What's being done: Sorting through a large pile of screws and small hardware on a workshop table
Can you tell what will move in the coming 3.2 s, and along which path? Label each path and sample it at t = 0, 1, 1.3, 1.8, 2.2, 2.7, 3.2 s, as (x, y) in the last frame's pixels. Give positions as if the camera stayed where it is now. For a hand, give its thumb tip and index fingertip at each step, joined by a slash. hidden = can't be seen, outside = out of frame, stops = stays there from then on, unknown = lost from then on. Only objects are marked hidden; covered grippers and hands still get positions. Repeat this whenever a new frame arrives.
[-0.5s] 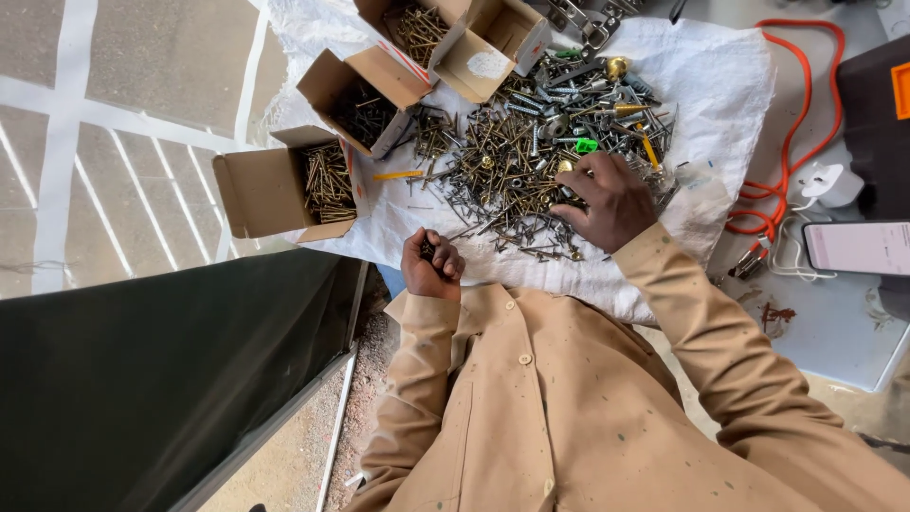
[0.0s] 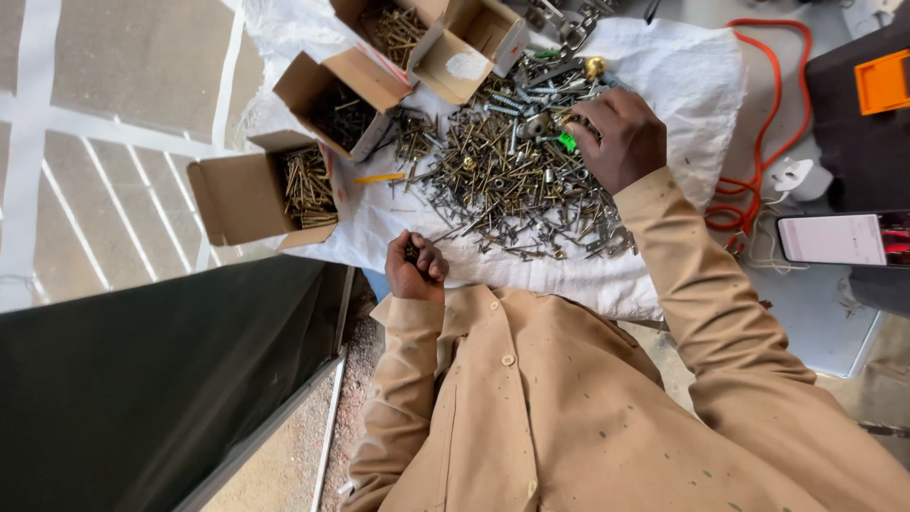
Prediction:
handful of dark screws: (412, 253) (414, 254) (421, 251) (445, 242) (463, 236) stops
single dark screw: hidden hidden hidden hidden (584, 168) (559, 179) hidden
left hand: (407, 233)/(420, 245) (406, 233)/(420, 244) (414, 230)/(428, 243) (436, 217)/(455, 230) (452, 212)/(474, 225) (450, 216)/(477, 225) (459, 219)/(482, 231)
right hand: (571, 124)/(577, 111) (580, 183)/(582, 177) (572, 177)/(576, 170) (550, 182)/(555, 179) (587, 171)/(579, 158) (563, 175)/(557, 152) (469, 263)/(473, 246)

